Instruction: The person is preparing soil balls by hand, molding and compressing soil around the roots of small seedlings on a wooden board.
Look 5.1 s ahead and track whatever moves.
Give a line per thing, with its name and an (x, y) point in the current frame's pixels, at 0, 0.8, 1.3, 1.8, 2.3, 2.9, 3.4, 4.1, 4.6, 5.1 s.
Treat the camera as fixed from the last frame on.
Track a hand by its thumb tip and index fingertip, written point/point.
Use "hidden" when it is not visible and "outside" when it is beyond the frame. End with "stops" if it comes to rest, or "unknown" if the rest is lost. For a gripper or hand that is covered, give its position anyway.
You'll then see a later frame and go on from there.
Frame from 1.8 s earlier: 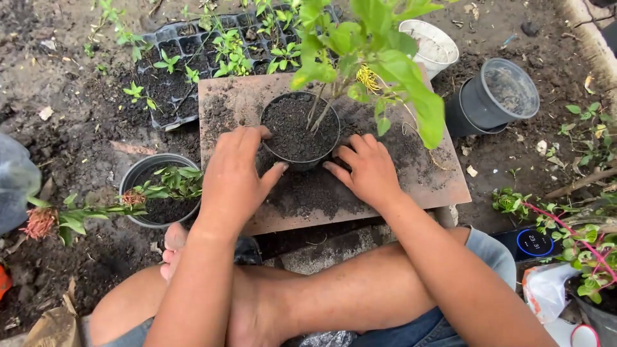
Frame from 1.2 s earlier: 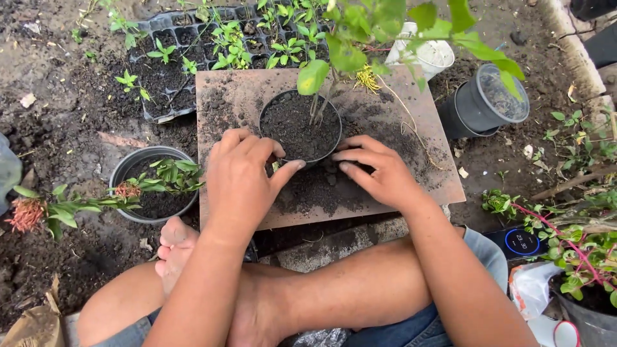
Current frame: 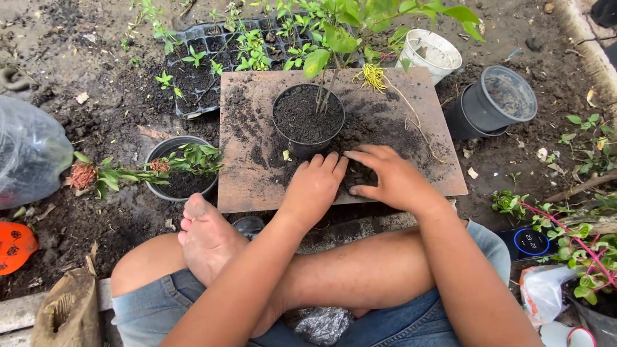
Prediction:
black plastic plant pot: (308, 120) (316, 120) (318, 120) (316, 123) (318, 121) (319, 123) (317, 125) (325, 122) stops
leafy green seedling with roots: (339, 43) (347, 48) (360, 48) (370, 53) (389, 44) (381, 41) (388, 43) (466, 44) (408, 84) (381, 83)
dark clumpy potting soil: (308, 114) (308, 114) (308, 114) (308, 114) (308, 114) (308, 114) (308, 114) (308, 114) (308, 114) (330, 113)
left hand: (333, 178)/(342, 156) (332, 152)/(306, 103) (333, 154)/(307, 100) (336, 143)/(306, 90) (304, 122)/(308, 105) (328, 137)/(319, 108) (331, 144)/(313, 94) (336, 155)/(316, 100) (334, 144)/(306, 101) (303, 121)/(287, 112)
right hand: (354, 189)/(350, 155) (321, 102)/(327, 104) (321, 107)/(331, 115) (322, 106)/(326, 107) (337, 96)/(337, 99) (346, 82)/(343, 86) (359, 74)/(358, 71) (492, 15)/(487, 23) (414, 104)/(417, 104) (376, 110)/(381, 89)

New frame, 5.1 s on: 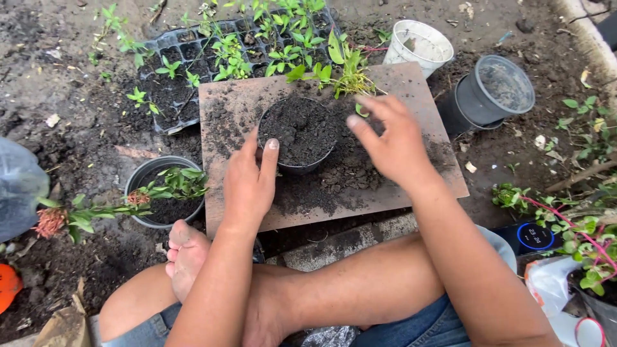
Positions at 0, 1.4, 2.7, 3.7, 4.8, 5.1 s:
black plastic plant pot: (298, 135) (274, 136) (257, 108) (280, 127) (288, 138) (277, 125)
dark clumpy potting soil: (299, 130) (264, 135) (237, 108) (254, 131) (299, 142) (297, 141)
left hand: (270, 141)/(255, 129) (242, 150)/(233, 118) (245, 143)/(234, 111) (253, 141)/(243, 110) (285, 165)/(253, 123) (257, 161)/(248, 115)
right hand: (350, 122)/(353, 97) (309, 115)/(320, 115) (260, 142)/(253, 131) (328, 110)/(340, 130) (314, 125)/(317, 106) (314, 129)/(314, 104)

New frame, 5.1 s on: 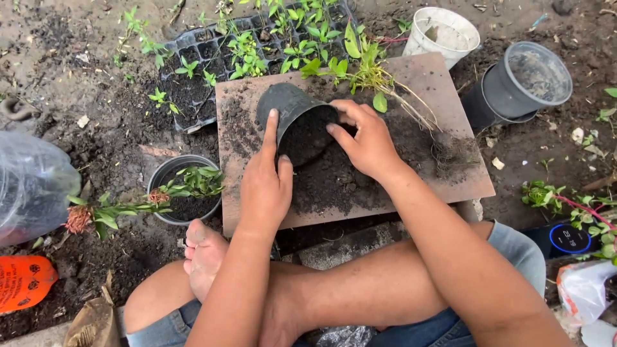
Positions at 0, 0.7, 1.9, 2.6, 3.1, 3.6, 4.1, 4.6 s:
black plastic plant pot: (297, 122) (291, 115) (303, 132) (307, 133) (294, 124) (281, 118) (247, 114) (250, 120)
dark clumpy potting soil: (310, 140) (310, 158) (320, 186) (320, 186) (320, 186) (320, 186) (301, 167) (298, 169)
left hand: (278, 157)/(269, 114) (291, 138)/(255, 112) (304, 161)/(264, 114) (326, 163)/(274, 119) (314, 149)/(256, 109) (303, 132)/(243, 111) (260, 118)/(215, 122) (216, 104)/(226, 122)
right hand: (334, 125)/(334, 101) (332, 129)/(328, 111) (348, 150)/(342, 137) (343, 150)/(344, 141) (351, 139)/(350, 130) (341, 133)/(335, 119) (322, 139)/(320, 114) (306, 156)/(298, 135)

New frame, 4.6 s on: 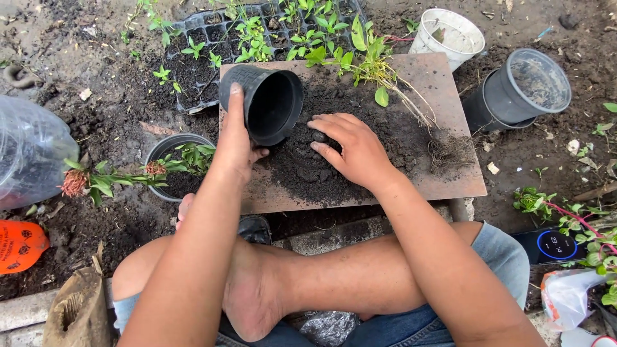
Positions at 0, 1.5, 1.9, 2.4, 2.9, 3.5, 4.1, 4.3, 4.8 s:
black plastic plant pot: (262, 103) (242, 93) stops
dark clumpy potting soil: (308, 149) (328, 139) (340, 140) (337, 141) (344, 141) (332, 139) (336, 136) (347, 140) (344, 137)
left hand: (233, 81)/(238, 103) (317, 146)/(308, 121) (328, 146)/(331, 111) (322, 142)/(334, 118) (337, 158)/(338, 144) (324, 131)/(325, 121) (320, 131)/(326, 113) (333, 142)/(338, 123) (339, 154)/(342, 121)
right hand: (315, 142)/(309, 121) (344, 132)/(349, 106) (350, 136)/(341, 115) (350, 135)/(341, 117) (359, 155)/(357, 134) (344, 130)/(342, 122) (354, 141)/(350, 119) (368, 178)/(370, 151) (355, 140)/(355, 125)

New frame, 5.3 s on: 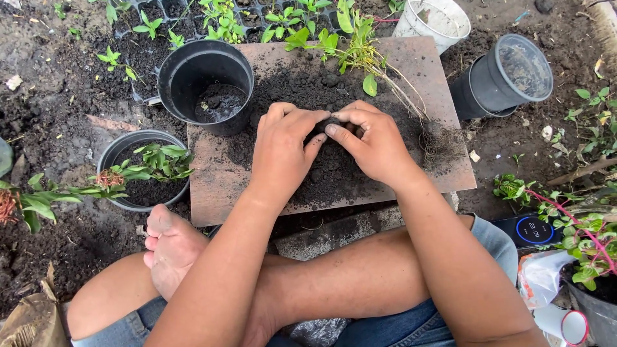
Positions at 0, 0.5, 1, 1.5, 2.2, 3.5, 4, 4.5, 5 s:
left hand: (321, 139)/(327, 116) (316, 136)/(316, 122) (301, 125)/(311, 113) (324, 136)/(326, 117) (313, 132)/(316, 123) (312, 134)/(317, 122) (314, 142)/(317, 119) (307, 184)/(290, 129) (305, 152)/(314, 131)
right hand: (330, 129)/(336, 120) (327, 126)/(334, 122) (352, 115)/(346, 107) (341, 124)/(337, 113) (328, 146)/(324, 115) (335, 123)/(328, 110) (342, 134)/(334, 116) (368, 172)/(366, 131) (335, 147)/(329, 122)

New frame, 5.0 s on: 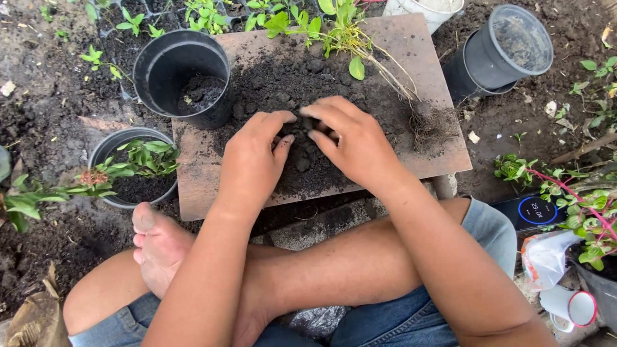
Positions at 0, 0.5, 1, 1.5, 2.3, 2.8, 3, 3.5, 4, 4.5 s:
left hand: (285, 140)/(292, 118) (280, 134)/(287, 124) (269, 116)/(279, 103) (296, 159)/(292, 120) (289, 141)/(289, 127) (289, 143)/(286, 128) (289, 138)/(285, 124) (284, 130)/(282, 119) (286, 130)/(281, 123) (276, 124)/(280, 103)
right hand: (315, 133)/(305, 108) (313, 149)/(301, 111) (310, 125)/(301, 102) (326, 158)/(318, 126) (309, 119)/(309, 111) (303, 132)/(296, 110) (304, 130)/(295, 120) (309, 138)/(304, 115) (313, 127)/(311, 119) (341, 99)/(331, 86)

